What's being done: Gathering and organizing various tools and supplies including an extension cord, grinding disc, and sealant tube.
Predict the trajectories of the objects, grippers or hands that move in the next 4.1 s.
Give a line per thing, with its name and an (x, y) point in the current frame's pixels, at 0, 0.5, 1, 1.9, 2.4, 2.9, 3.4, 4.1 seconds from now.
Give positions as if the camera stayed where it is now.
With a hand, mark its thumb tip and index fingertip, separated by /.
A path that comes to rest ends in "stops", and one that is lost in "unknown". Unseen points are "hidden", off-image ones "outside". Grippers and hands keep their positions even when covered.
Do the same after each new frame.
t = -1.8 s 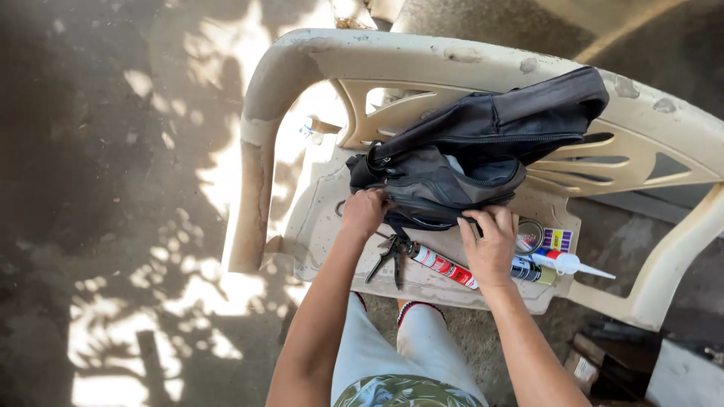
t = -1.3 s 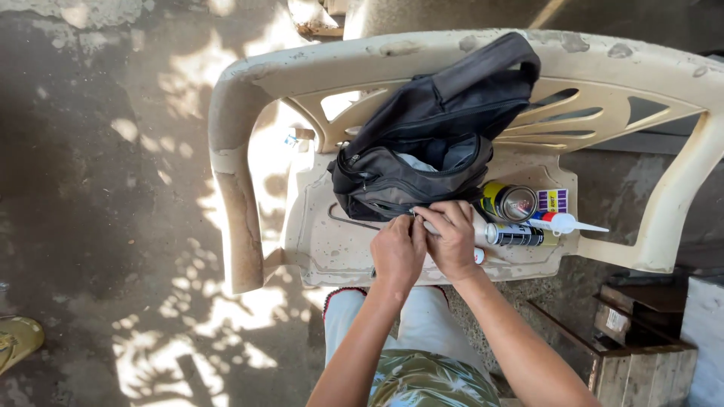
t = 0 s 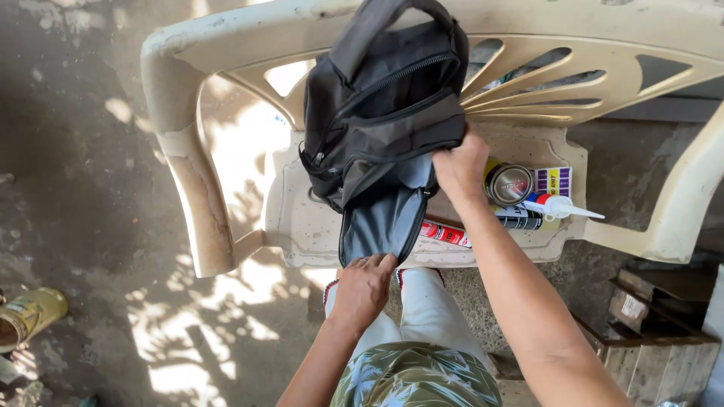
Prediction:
black backpack: (382, 130) (382, 119) (381, 110) (381, 113) (382, 112) (384, 118) (390, 117) (383, 125)
left hand: (384, 273)/(387, 267) (377, 241)/(374, 238) (374, 215)/(368, 210) (422, 179)/(409, 179) (407, 205)/(405, 204) (428, 206)/(430, 187) (340, 187)/(344, 196) (341, 217)/(339, 212)
right hand: (435, 137)/(443, 124) (432, 190)/(438, 183) (415, 198)/(419, 184) (355, 235)/(357, 217) (430, 200)/(432, 188) (446, 196)/(439, 193) (458, 196)/(470, 190) (408, 202)/(424, 186)

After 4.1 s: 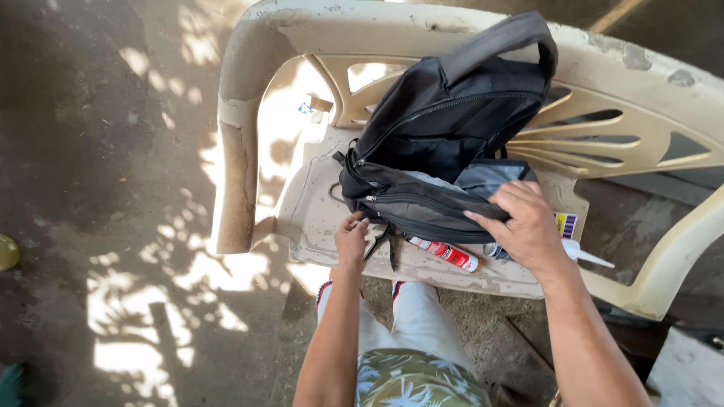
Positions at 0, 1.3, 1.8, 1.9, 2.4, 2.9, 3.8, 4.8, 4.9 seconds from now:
black backpack: (441, 141) (453, 137) (446, 123) (446, 123) (446, 138) (452, 155) (442, 167) (444, 144) (440, 143)
left hand: (366, 220)/(363, 215) (415, 224)/(414, 219) (413, 204)/(402, 189) (420, 213)/(407, 197) (439, 241)/(437, 228) (441, 281)/(438, 271) (463, 222)/(472, 212) (445, 249)/(421, 224) (448, 238)/(426, 228)
right hand: (470, 217)/(493, 206) (445, 210)/(453, 209) (413, 180)/(420, 174) (418, 183)/(428, 171) (442, 211)/(471, 189) (472, 183)/(484, 183) (401, 262)/(409, 251) (457, 222)/(458, 209) (457, 221)/(458, 207)

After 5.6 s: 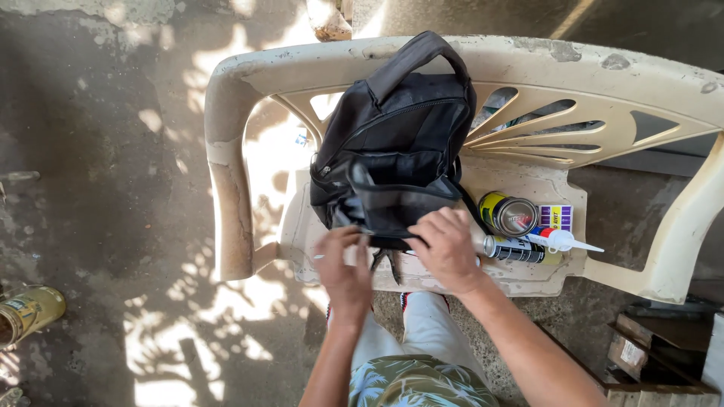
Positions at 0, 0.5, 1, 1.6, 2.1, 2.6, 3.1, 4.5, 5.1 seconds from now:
black backpack: (390, 147) (395, 177) (393, 189) (383, 210) (376, 210) (377, 204) (391, 194) (386, 168) (400, 169)
dark grinding disc: hidden hidden hidden hidden hidden hidden hidden (388, 302) (396, 282)
small clear plastic drill bit case: hidden hidden hidden hidden hidden hidden hidden (394, 329) (408, 307)
left hand: (370, 239)/(364, 238) (311, 209)/(302, 208) (373, 189)/(372, 191) (366, 254)/(364, 254) (406, 196)/(398, 167) (384, 207)/(378, 182) (404, 172)/(399, 142) (384, 340)/(400, 306) (400, 321)/(393, 310)
right hand: (409, 242)/(412, 232) (430, 291)/(433, 287) (419, 289)/(431, 267) (432, 120)/(444, 112) (416, 165)/(429, 150) (420, 159)/(433, 142) (444, 136)/(457, 123) (456, 93)/(446, 70) (401, 196)/(399, 193)

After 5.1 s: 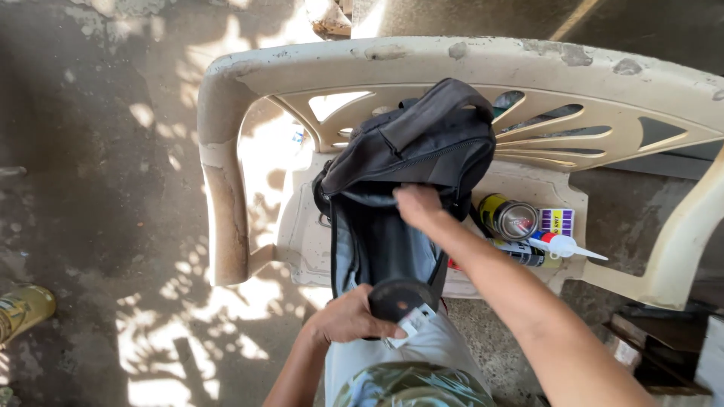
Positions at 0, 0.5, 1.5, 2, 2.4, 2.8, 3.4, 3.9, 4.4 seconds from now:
black backpack: (402, 175) (405, 174) (389, 218) (402, 168) (390, 159) (394, 168) stops
dark grinding disc: (402, 304) (386, 224) (412, 169) (431, 236) (412, 234) (492, 268) (526, 233) stops
small clear plastic drill bit case: (412, 326) (412, 235) (481, 291) (431, 234) (461, 243) (525, 289) (563, 284) (571, 348) (568, 334)
left hand: (404, 341)/(396, 328) (413, 249)/(411, 229) (412, 191)/(389, 183) (408, 243)/(404, 221) (386, 244)/(368, 242) (468, 271)/(455, 258) (507, 246)/(480, 242) (551, 313)/(540, 345) (564, 299)/(585, 326)
right hand: (403, 204)/(400, 201) (444, 181)/(431, 192) (489, 291)/(478, 278) (439, 234)/(434, 231) (472, 242)/(462, 235) (532, 291)/(526, 278) (567, 296)/(562, 276) (573, 370)/(581, 335) (567, 354)/(540, 355)

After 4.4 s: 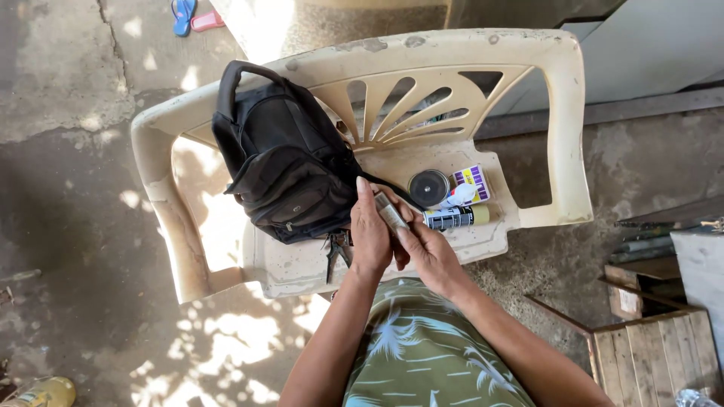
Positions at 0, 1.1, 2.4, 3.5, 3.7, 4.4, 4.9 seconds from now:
small clear plastic drill bit case: (391, 215) (363, 188) (376, 236) (389, 243) (390, 245) (390, 244) (382, 233)
set of metal drill bits: hidden (392, 213) (391, 198) (391, 197) (391, 196) (394, 193) (382, 189)
left hand: (359, 182)/(392, 202) (316, 163)/(357, 163) (375, 191)/(377, 203) (393, 194)/(397, 202) (395, 196)/(398, 203) (401, 198)/(407, 204) (392, 195)/(391, 203)
right hand: (403, 234)/(397, 246) (409, 222)/(396, 217) (413, 209)/(404, 210) (431, 201)/(414, 202) (428, 204)/(414, 202) (424, 214)/(413, 210) (428, 220)/(424, 208)

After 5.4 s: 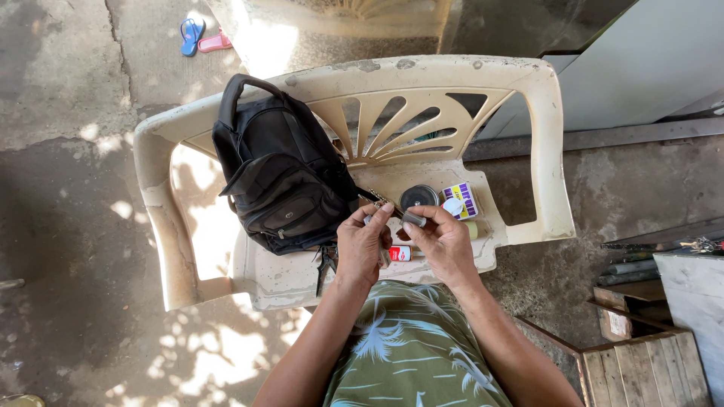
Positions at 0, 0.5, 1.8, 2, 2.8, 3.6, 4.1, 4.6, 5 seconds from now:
small clear plastic drill bit case: (379, 246) hidden (345, 204) (348, 201) (371, 208) (387, 223) (380, 235) (410, 231) (456, 246)
set of metal drill bits: (376, 200) (396, 213) (400, 219) (385, 226) (393, 226) hidden hidden hidden hidden
left hand: (387, 206)/(387, 214) (402, 218)/(405, 217) (306, 171)/(335, 174) (304, 175)/(334, 171) (302, 169)/(344, 173) (335, 175)/(370, 191) (340, 192)/(368, 206) (407, 226)/(409, 226) (450, 242)/(447, 242)
right hand: (408, 228)/(408, 212) (411, 227)/(409, 214) (412, 233)/(407, 221) (399, 240)/(393, 231) (397, 237)/(393, 224) (401, 233)/(398, 222) (395, 241)/(388, 231) (434, 256)/(431, 252) (464, 256)/(459, 258)

